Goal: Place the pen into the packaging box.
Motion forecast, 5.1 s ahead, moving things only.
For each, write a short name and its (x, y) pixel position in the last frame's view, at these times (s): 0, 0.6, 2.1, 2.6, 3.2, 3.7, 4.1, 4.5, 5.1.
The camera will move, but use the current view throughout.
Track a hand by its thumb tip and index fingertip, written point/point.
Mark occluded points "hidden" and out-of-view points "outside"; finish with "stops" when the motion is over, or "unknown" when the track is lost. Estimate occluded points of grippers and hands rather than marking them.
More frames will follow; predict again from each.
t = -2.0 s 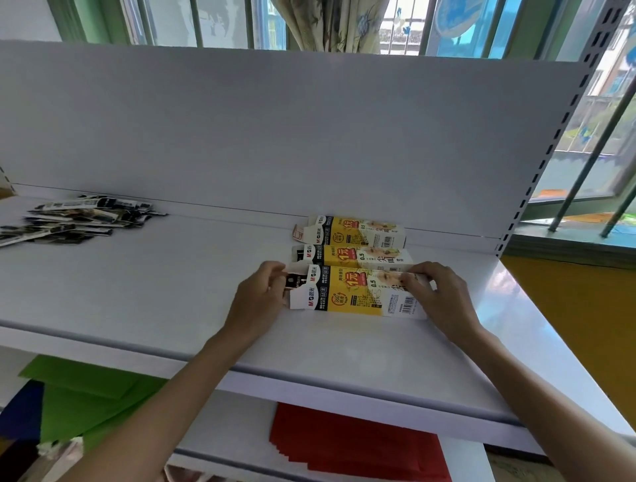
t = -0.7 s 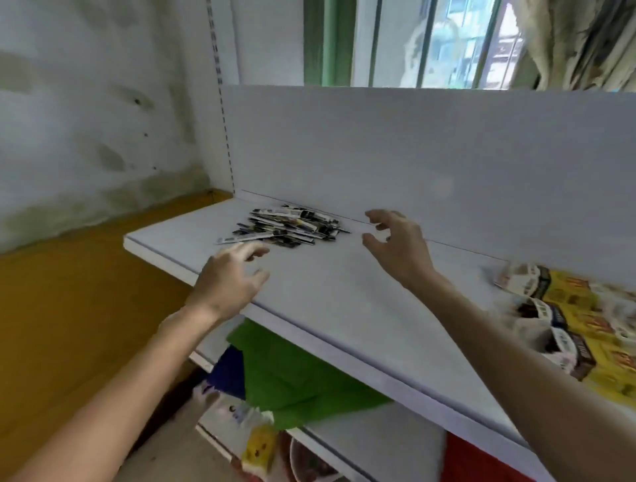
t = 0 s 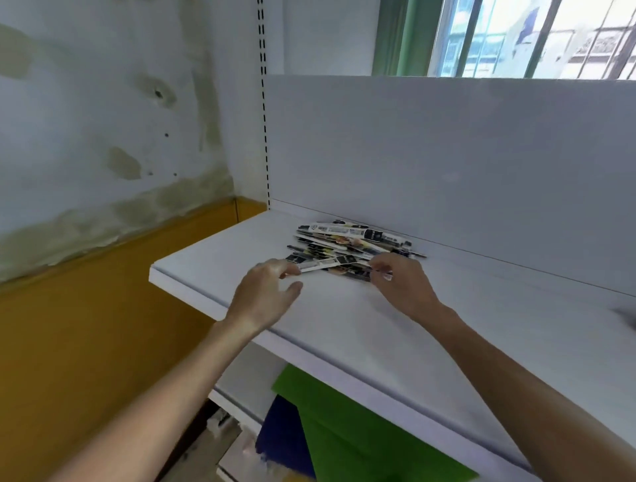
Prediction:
bunch of packaged pen refills: (316, 265) (299, 240) (294, 245) (314, 242) (462, 313) (603, 422) (610, 378) (598, 380) (584, 387)
left hand: (301, 276)/(301, 265) (285, 238)/(285, 238) (275, 219)/(280, 213) (291, 218)/(297, 219) (448, 328)/(466, 287) outside outside outside outside
right hand: (374, 273)/(368, 267) (359, 259)/(356, 259) (294, 217)/(295, 224) (282, 242)/(299, 232) (485, 347)/(496, 345) outside outside outside outside

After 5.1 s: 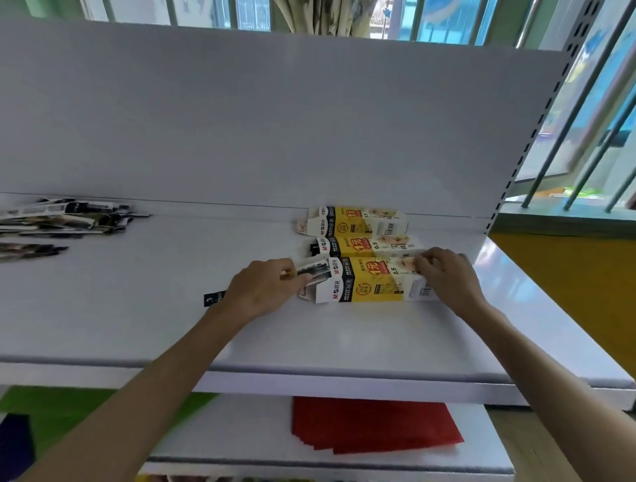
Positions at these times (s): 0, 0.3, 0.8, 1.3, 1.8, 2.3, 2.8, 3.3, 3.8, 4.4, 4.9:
yellow and white packaging box: (373, 279) (372, 280) (371, 278) (367, 283) (362, 279) (364, 279) (362, 279) (347, 271) stops
bunch of packaged pen refills: (268, 284) (268, 274) (275, 274) (308, 278) (305, 268) hidden hidden hidden hidden hidden hidden
left hand: (310, 270)/(293, 284) (310, 266)/(295, 255) (309, 266)/(293, 255) (318, 277)/(318, 267) (256, 273)/(251, 263) (317, 277)/(317, 266) (318, 281)/(330, 266) (248, 278)/(249, 257) outside outside outside
right hand: (415, 256)/(413, 263) (415, 255)/(413, 263) (415, 256)/(414, 266) (410, 258)/(406, 264) (408, 257)/(403, 261) (409, 256)/(403, 260) (412, 256)/(405, 259) (366, 232)/(376, 212) outside outside/(3, 250) outside

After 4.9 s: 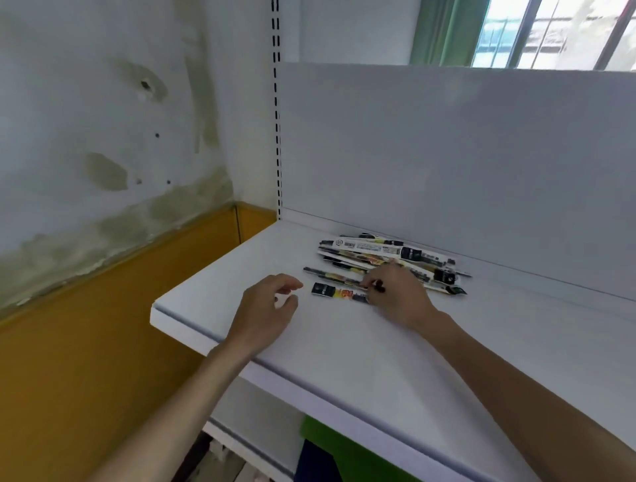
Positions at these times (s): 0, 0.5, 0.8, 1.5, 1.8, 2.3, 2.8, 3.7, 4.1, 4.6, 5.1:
bunch of packaged pen refills: (346, 280) (322, 255) (290, 257) (286, 255) (289, 254) (301, 254) (372, 296) outside outside outside outside
left hand: (294, 292)/(303, 281) (313, 258)/(318, 262) (282, 249)/(294, 257) (286, 249)/(291, 254) (295, 245)/(291, 263) (298, 244)/(301, 247) (334, 299)/(358, 266) outside outside outside outside
right hand: (372, 287)/(362, 286) (366, 239)/(365, 218) (367, 282)/(360, 287) (342, 296)/(341, 286) (336, 256)/(339, 259) (299, 234)/(305, 236) (363, 269)/(372, 269) outside outside outside outside

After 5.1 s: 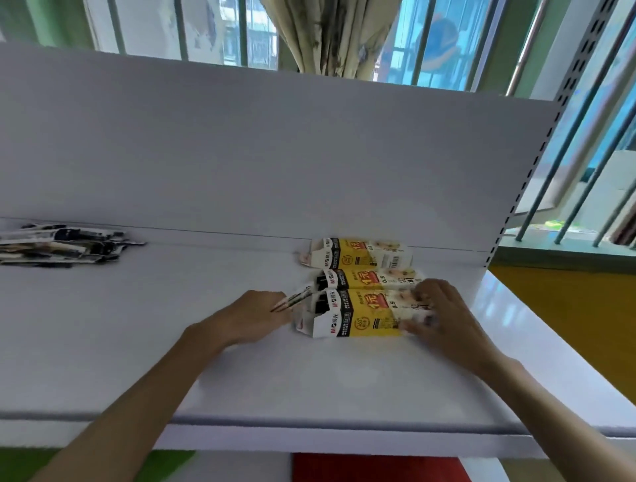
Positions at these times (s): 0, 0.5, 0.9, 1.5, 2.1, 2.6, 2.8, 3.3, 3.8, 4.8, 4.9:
bunch of packaged pen refills: (258, 316) (255, 300) (257, 313) (265, 320) (292, 313) (299, 308) (306, 299) (303, 306) (317, 306) hidden hidden
left hand: (293, 307)/(278, 320) (279, 287)/(281, 285) (285, 300)/(280, 299) (293, 307)/(286, 307) (325, 309)/(320, 298) (254, 312)/(252, 306) (262, 310)/(266, 312) (285, 303)/(283, 301) (315, 305)/(316, 296) (320, 326)/(331, 322) (319, 331)/(335, 321)
right hand: (400, 323)/(410, 295) (399, 325)/(409, 296) (403, 323)/(410, 296) (407, 323)/(410, 296) (414, 327)/(411, 299) (409, 326)/(413, 299) stops

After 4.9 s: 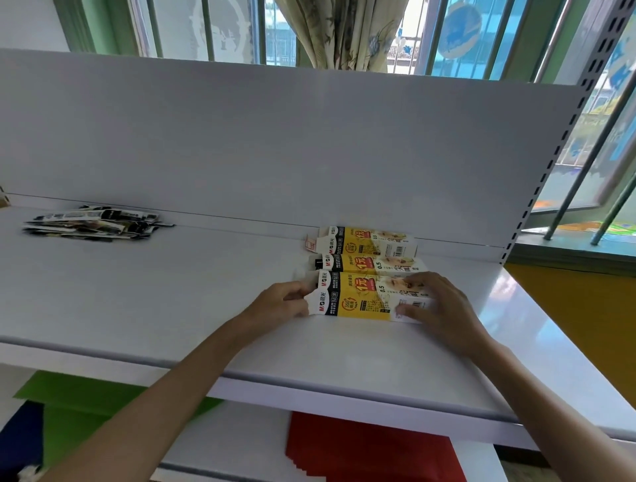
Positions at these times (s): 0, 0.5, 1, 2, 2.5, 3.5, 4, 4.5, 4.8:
bunch of packaged pen refills: hidden hidden hidden (66, 223) (0, 200) outside outside (2, 210) (54, 203)
left hand: (308, 307)/(324, 298) (320, 307)/(335, 270) (45, 251)/(66, 225) outside (0, 199)/(7, 197) outside outside (16, 194)/(32, 194) (71, 194)/(69, 189)
right hand: (398, 308)/(403, 284) (396, 308)/(400, 287) (176, 229)/(179, 202) (83, 227)/(82, 227) (23, 187)/(17, 179) (30, 217)/(23, 207) (43, 211)/(49, 213) (1, 203)/outside (32, 234)/(44, 228)

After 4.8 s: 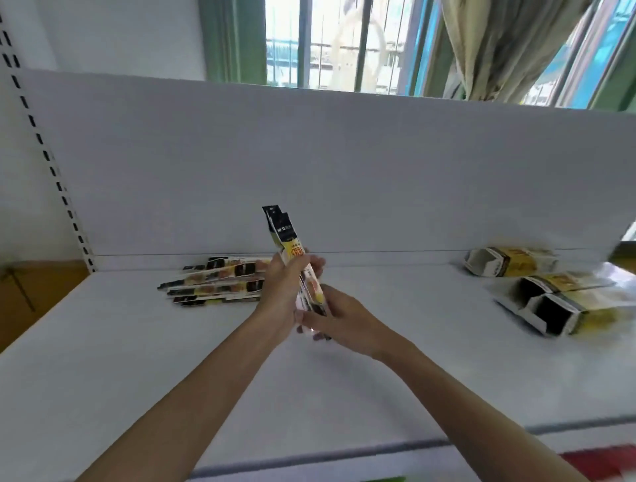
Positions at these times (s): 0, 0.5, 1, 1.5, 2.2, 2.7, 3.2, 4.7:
yellow and white packaging box: (586, 312) (586, 312) (586, 312) (583, 311) (585, 315) (579, 308) (573, 308) outside
bunch of packaged pen refills: (300, 270) (499, 315) (557, 352) (499, 320) (541, 338) (517, 321) (549, 307) outside
left hand: (312, 257)/(315, 251) (542, 350)/(513, 364) (603, 357)/(582, 338) (524, 313)/(502, 326) (561, 325)/(563, 347) (539, 311)/(524, 327) (566, 304)/(562, 309) outside
right hand: (292, 313)/(294, 303) (529, 350)/(532, 352) (613, 367)/(601, 352) (613, 315)/(605, 288) (619, 316)/(599, 295) (619, 310)/(601, 298) (597, 312)/(581, 287) unknown

